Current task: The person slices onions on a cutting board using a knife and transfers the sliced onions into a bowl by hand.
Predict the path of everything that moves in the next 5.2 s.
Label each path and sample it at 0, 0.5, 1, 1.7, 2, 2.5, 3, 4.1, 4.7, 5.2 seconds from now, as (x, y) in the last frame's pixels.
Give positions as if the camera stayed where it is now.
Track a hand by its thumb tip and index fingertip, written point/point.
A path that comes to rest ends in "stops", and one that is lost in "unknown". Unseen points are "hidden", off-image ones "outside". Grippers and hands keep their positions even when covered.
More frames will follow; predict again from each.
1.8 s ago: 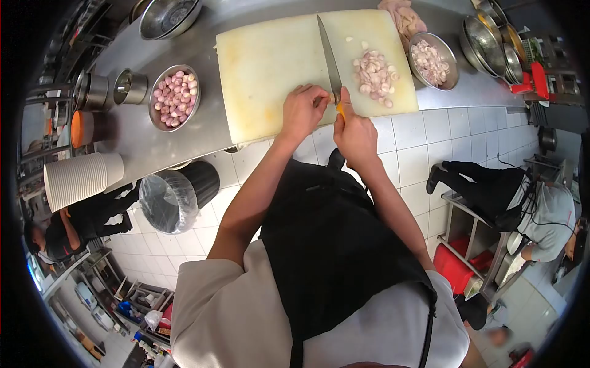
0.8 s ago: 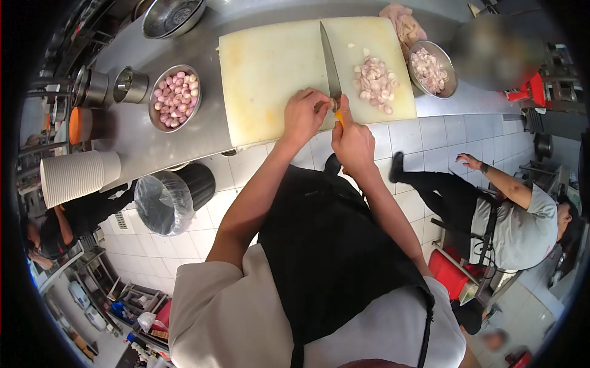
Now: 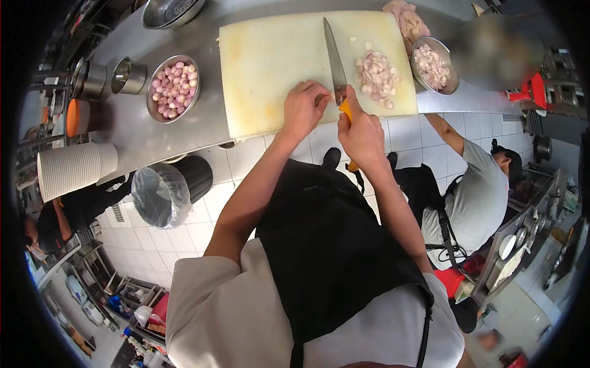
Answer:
chef's knife with yellow handle: (339, 85) (339, 84) (336, 84) (348, 78) (368, 68) (339, 77) (355, 73) (341, 84) stops
small peeled onion: hidden hidden hidden hidden hidden hidden (169, 96) (334, 98) stops
left hand: (325, 97)/(324, 94) (326, 97)/(325, 94) (325, 97)/(325, 95) (288, 68)/(290, 63) (199, 98)/(202, 93) (169, 89)/(170, 85) (179, 93)/(173, 87) (331, 102)/(332, 94) stops
right hand: (342, 117)/(351, 86) (343, 117)/(351, 85) (338, 119)/(347, 90) (358, 108)/(364, 79) (372, 96)/(376, 72) (351, 102)/(354, 81) (361, 98)/(366, 81) (345, 118)/(353, 91) (349, 126)/(355, 97) (348, 121)/(355, 92)

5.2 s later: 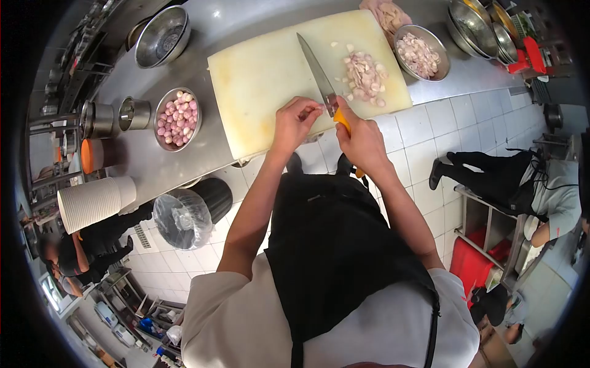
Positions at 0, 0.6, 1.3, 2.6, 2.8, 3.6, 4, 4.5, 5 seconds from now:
right hand: (339, 127)/(340, 97) (338, 127)/(340, 97) (331, 129)/(334, 100) (332, 124)/(334, 95) (335, 125)/(336, 94) (327, 128)/(331, 99) (345, 119)/(350, 89) (333, 126)/(338, 95) (331, 127)/(335, 98)

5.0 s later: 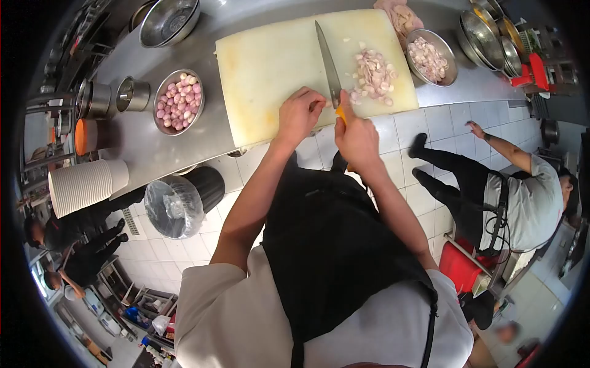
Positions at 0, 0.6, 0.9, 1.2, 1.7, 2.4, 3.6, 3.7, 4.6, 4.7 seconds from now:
chef's knife with yellow handle: (335, 88) (335, 90) (335, 90) (332, 89) (331, 88) (332, 88) (331, 88) (331, 88) (331, 87) (321, 97)
left hand: (320, 103)/(321, 102) (321, 104)/(321, 103) (320, 103)/(321, 101) (320, 103)/(320, 101) (320, 103)/(320, 102) (320, 103)/(321, 101) (320, 103)/(322, 101) (320, 103)/(321, 101) (300, 103)/(300, 95) (288, 107)/(289, 101)

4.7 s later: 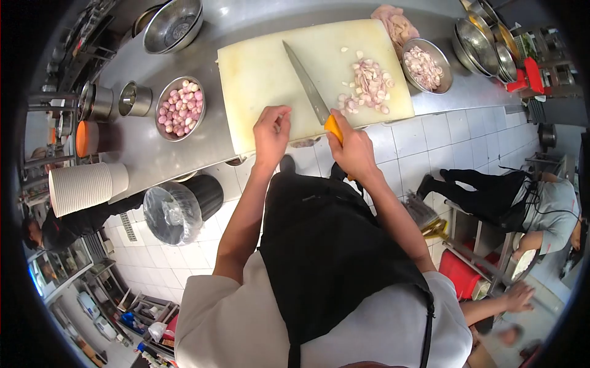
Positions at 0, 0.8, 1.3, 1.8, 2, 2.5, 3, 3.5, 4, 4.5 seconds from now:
chef's knife with yellow handle: (319, 106) (378, 83) (370, 84) (367, 88) (360, 90) (357, 99) (357, 105) (367, 90) (413, 99) (431, 99)
left hand: (287, 116)/(288, 110) (344, 95)/(341, 91) (368, 95)/(370, 62) (365, 97)/(367, 60) (363, 92)/(364, 56) (361, 76)/(356, 46) (347, 51)/(339, 33) (229, 79)/(232, 75) (357, 47)/(350, 31) (390, 110)/(396, 82)
right hand: (333, 134)/(338, 108) (382, 110)/(393, 102) (385, 123)/(397, 111) (382, 126)/(393, 114) (379, 128)/(390, 114) (374, 132)/(385, 117) (373, 137)/(383, 120) (376, 116)/(380, 101) (417, 131)/(420, 119) (434, 131)/(438, 118)

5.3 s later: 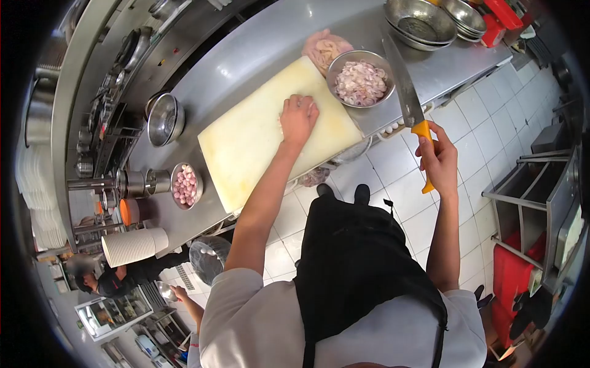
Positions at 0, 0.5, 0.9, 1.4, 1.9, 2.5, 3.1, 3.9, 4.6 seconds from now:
chef's knife with yellow handle: (411, 109) (425, 109) (415, 111) (422, 117) (431, 133) (426, 134) (425, 138) (425, 143) (431, 151)
bunch of sliced onions: (300, 112) (280, 105) (277, 96) (289, 75) (364, 62) (363, 60) (366, 63) hidden hidden
left hand: (314, 107)/(311, 100) (277, 84)/(280, 85) (277, 75)/(279, 77) (295, 56)/(297, 58) (378, 54)/(372, 59) (375, 50)/(372, 52) (379, 49)/(372, 57) (369, 64)/(374, 62) (360, 62)/(365, 60)
right hand: (421, 138)/(423, 123) (431, 137)/(434, 125) (418, 138)/(423, 127) (422, 143)/(428, 133) (428, 161)/(435, 152) (425, 161)/(431, 152) (424, 164)/(430, 155) (424, 168)/(431, 159) (420, 171)/(427, 166)

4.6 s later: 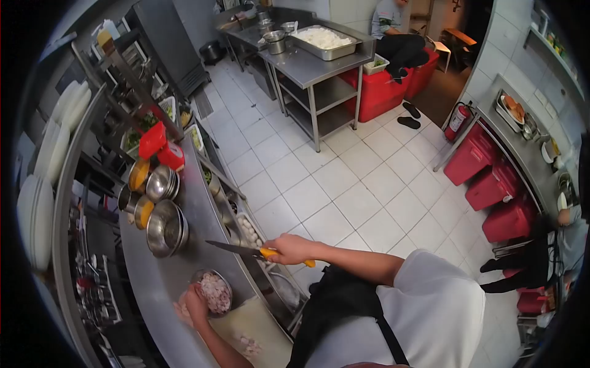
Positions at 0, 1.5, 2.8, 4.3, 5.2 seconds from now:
chef's knife with yellow handle: (254, 252) (251, 260) (247, 265) (240, 261) (237, 260)
small bunch of sliced onions: (249, 345) (249, 345) (249, 345) (245, 343) (238, 339)
left hand: (198, 290)/(196, 285) (199, 295)/(198, 288) (198, 292)/(200, 290) (255, 342)/(232, 346) (234, 342)/(222, 343)
right hand: (270, 262)/(268, 253) (265, 268)/(262, 259) (261, 271)/(261, 262) (256, 263)/(252, 256) (252, 263)/(249, 254)

